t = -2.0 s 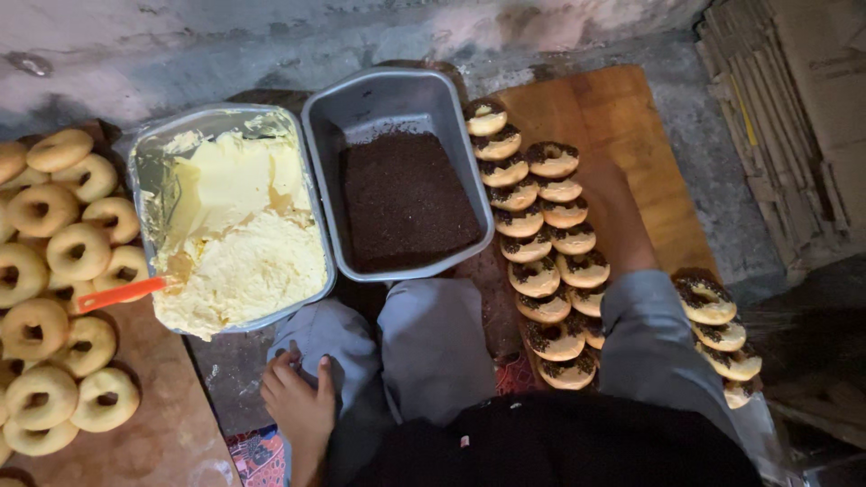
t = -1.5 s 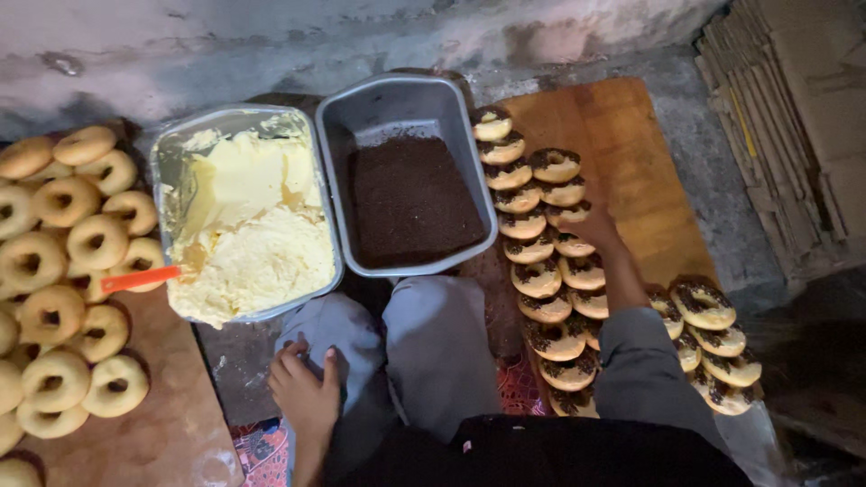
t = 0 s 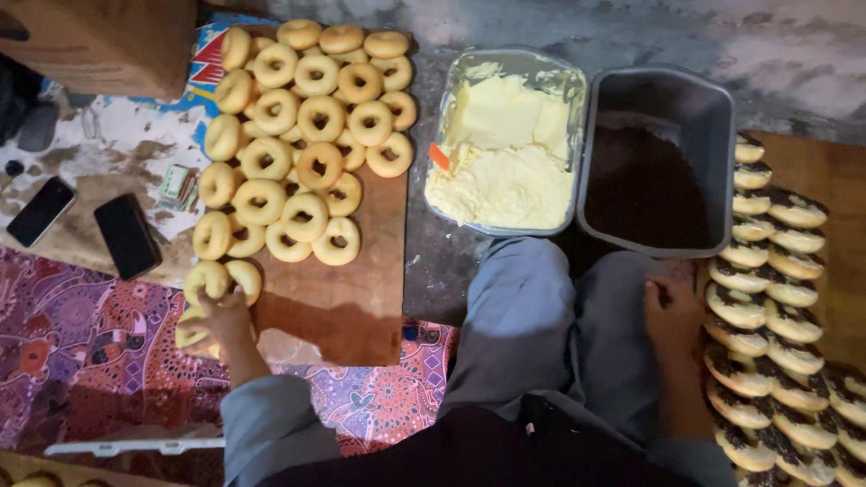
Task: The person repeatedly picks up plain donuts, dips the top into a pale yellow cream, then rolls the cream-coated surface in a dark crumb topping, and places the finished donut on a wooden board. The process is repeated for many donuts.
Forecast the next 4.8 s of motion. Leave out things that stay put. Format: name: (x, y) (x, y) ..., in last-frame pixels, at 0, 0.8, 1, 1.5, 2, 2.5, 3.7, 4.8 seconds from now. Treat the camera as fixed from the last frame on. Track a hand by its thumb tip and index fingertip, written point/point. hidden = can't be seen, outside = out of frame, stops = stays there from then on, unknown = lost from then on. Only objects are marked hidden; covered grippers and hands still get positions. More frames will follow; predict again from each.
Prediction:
orange-handled spatula: (440, 158) (440, 158) (440, 158) (440, 158) (440, 158) (481, 147) (437, 235) (540, 223)
golden ring donut: (206, 283) (338, 265) (406, 258) (545, 265) (431, 290) (466, 328) (362, 372) (380, 356)
golden ring donut: (193, 326) (321, 305) (371, 284) (484, 318) (425, 308) (458, 337) (374, 382) (392, 365)
golden ring donut: (211, 345) (339, 331) (346, 323) stops
golden ring donut: (242, 281) (367, 275) stops
left hand: (236, 285)/(193, 293) (355, 282)/(329, 273) (417, 288)/(394, 269) (462, 295)/(473, 280) (399, 305)/(424, 284) (450, 335)/(450, 292) (345, 379)/(353, 357) (366, 361)/(369, 338)
right hand: (651, 283)/(655, 278) (631, 283)/(631, 277) (567, 288)/(564, 265) (560, 259)/(557, 246) (437, 333)/(432, 314) (466, 170)/(467, 161) (440, 261)/(440, 249) (546, 239)/(549, 223)

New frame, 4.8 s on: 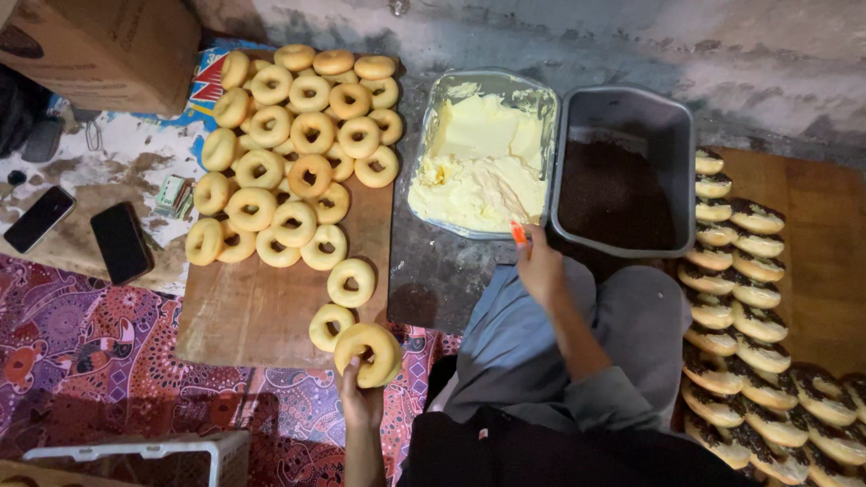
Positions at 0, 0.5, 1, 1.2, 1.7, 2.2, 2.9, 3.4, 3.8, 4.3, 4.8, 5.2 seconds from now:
orange-handled spatula: (517, 229) (510, 228) (474, 235) (479, 181) (412, 137) (428, 158) stops
golden ring donut: (365, 353) (386, 336) (389, 329) (385, 330) (412, 295) (464, 252) (568, 157) (445, 233) (439, 242) (467, 244) (514, 258) (542, 261)
golden ring donut: (377, 363) (395, 347) (398, 341) (394, 341) (417, 308) (439, 263) (452, 243) (437, 257) (435, 258) (445, 257) (484, 258) (498, 268)
left hand: (352, 357)/(356, 337) (372, 341)/(373, 323) (377, 334)/(379, 316) (374, 334)/(368, 314) (406, 295)/(402, 286) (416, 251)/(421, 248) (423, 242)/(443, 227) (407, 247)/(433, 230) (401, 244)/(434, 227) (415, 240)/(450, 231) (476, 257)/(485, 241) (472, 251)/(502, 243)
right hand: (523, 243)/(525, 228) (516, 254)/(516, 238) (485, 265)/(483, 251) (491, 187)/(495, 181) (416, 155)/(409, 130) (475, 264)/(475, 239) (567, 175)/(577, 151) (460, 255)/(447, 237) (462, 255)/(452, 235) (481, 271)/(467, 248) (517, 266)/(517, 246) (541, 289)/(544, 259)

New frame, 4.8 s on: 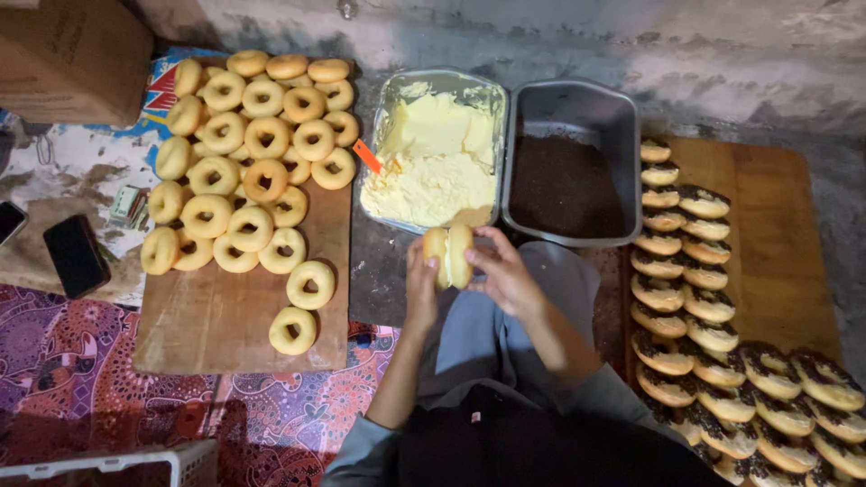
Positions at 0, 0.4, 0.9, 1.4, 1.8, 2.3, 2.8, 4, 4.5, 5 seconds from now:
golden ring donut: (460, 256) (483, 257) (509, 221) (542, 178) (666, 195) (698, 174) stops
golden ring donut: (436, 257) (451, 266) (460, 250) (492, 281) (487, 278) (497, 265) (534, 277) (725, 161) (685, 153) (694, 154)
left hand: (426, 256)/(437, 239) (424, 250)/(454, 241) (432, 242)/(455, 230) (466, 270)/(488, 265) (458, 266)/(483, 261) (466, 261)/(498, 251) (515, 252)/(530, 254) (479, 240)/(502, 236) (483, 237)/(504, 234) (337, 293)/(339, 296)
right hand: (465, 263)/(465, 243) (488, 284)/(488, 255) (519, 242)/(513, 211) (547, 189)/(548, 169) (699, 199)/(689, 188) (716, 170)/(727, 164) (553, 247)/(535, 244) (748, 170)/(753, 160) (702, 155)/(703, 149) (665, 250)/(673, 244)

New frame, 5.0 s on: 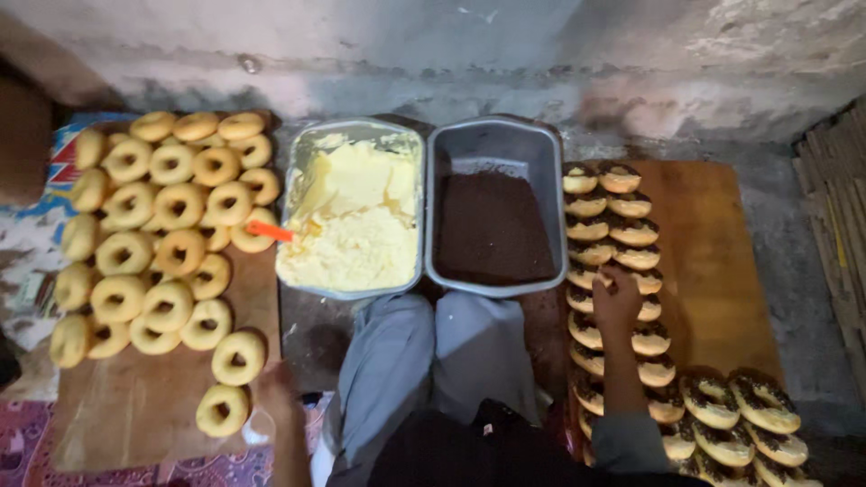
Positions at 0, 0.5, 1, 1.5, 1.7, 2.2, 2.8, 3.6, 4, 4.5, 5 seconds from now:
golden ring donut: (222, 410) (219, 380) (308, 336) (347, 338) (341, 290) (324, 288) (353, 275) (485, 205) (468, 223) (674, 340) (709, 350)
golden ring donut: (238, 358) (238, 358) (305, 320) (321, 356) (303, 350) (314, 325) (340, 325) (406, 330) (405, 327) stops
left hand: (264, 362)/(268, 364) (212, 374)/(192, 394) (306, 342)/(289, 328) (304, 344)/(328, 327) (278, 346)/(303, 328) (292, 322)/(312, 303) (315, 322)/(337, 300) (372, 318)/(398, 309) (375, 319)/(399, 309) (364, 317)/(388, 309) (368, 318)/(396, 302)
right hand: (598, 279)/(606, 271) (595, 340)/(598, 328) (449, 329)/(440, 311) (359, 364)/(354, 337) (345, 321)/(335, 302) (336, 314)/(322, 295) (345, 316)/(333, 291) (475, 212)/(478, 193) (474, 225)/(470, 213) (699, 360)/(699, 337) (737, 354)/(750, 348)

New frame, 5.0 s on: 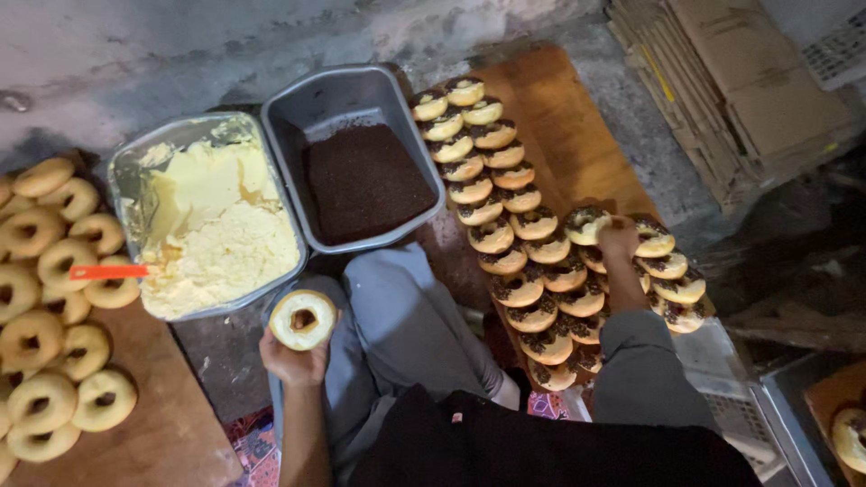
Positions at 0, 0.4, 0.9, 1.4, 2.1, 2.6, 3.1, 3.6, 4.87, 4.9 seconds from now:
golden ring donut: (303, 319) (355, 325) (350, 178) (355, 205) (584, 198) (567, 217) stops
golden ring donut: (42, 402) (42, 402) (42, 402) (42, 402) (42, 402) (42, 402) (42, 402) (29, 411) (271, 356) (265, 364)
golden ring donut: (104, 399) (104, 399) (104, 399) (104, 399) (104, 399) (104, 399) (104, 399) (104, 399) (274, 380) (272, 383)
left hand: (267, 328)/(292, 300) (324, 313)/(350, 298) (298, 310)/(317, 296) (301, 311)/(319, 297) (295, 309)/(315, 292) (292, 323)/(311, 306) (97, 442)/(112, 437) (32, 414)/(42, 421) (245, 384)/(261, 358) (243, 384)/(261, 357)
right hand: (608, 219)/(616, 209) (490, 252)/(478, 239) (350, 186)/(346, 169) (379, 195)/(366, 187) (601, 204)/(611, 185) (583, 213)/(593, 213) (557, 237)/(560, 236) (500, 240)/(503, 234) (296, 371)/(279, 334) (294, 383)/(273, 349)

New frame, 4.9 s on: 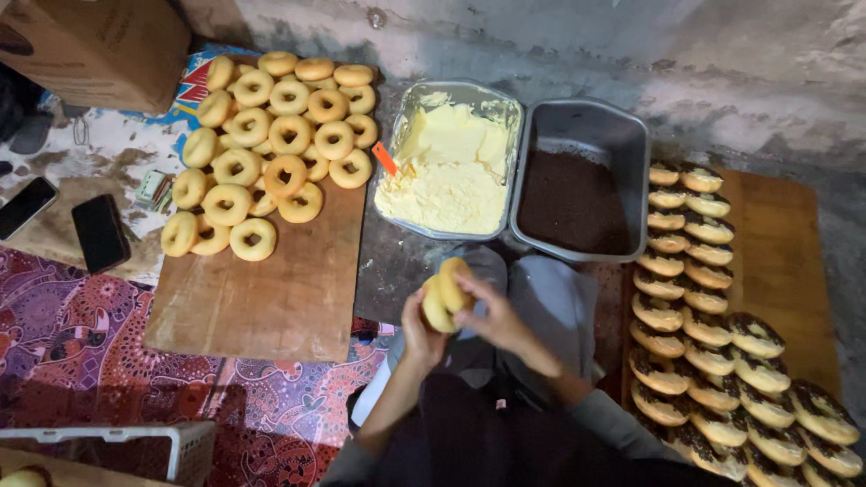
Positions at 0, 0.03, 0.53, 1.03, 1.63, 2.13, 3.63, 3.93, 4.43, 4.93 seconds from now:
golden ring donut: (455, 285) (449, 288) (535, 248) (486, 278) (526, 195) (400, 243) (490, 243) (466, 272) (473, 264) (497, 235)
golden ring donut: (436, 306) (433, 307) (392, 254) (377, 263) (472, 249) (393, 262) (437, 273) (444, 268) (448, 263) (459, 277)
left hand: (422, 293)/(437, 283) (420, 293)/(437, 283) (370, 251)/(384, 241) (347, 263)/(367, 250) (478, 269)/(464, 252) (368, 260)/(394, 244) (403, 249)/(440, 246) (429, 256)/(445, 247) (428, 263)/(452, 247) (426, 260)/(452, 262)
right hand: (465, 307)/(469, 273) (459, 316)/(460, 281) (534, 261)/(547, 240) (511, 271)/(490, 257) (521, 218)/(529, 196) (417, 265)/(406, 245) (480, 271)/(481, 237) (480, 281)/(473, 269) (469, 299)/(471, 274) (490, 276)/(495, 253)

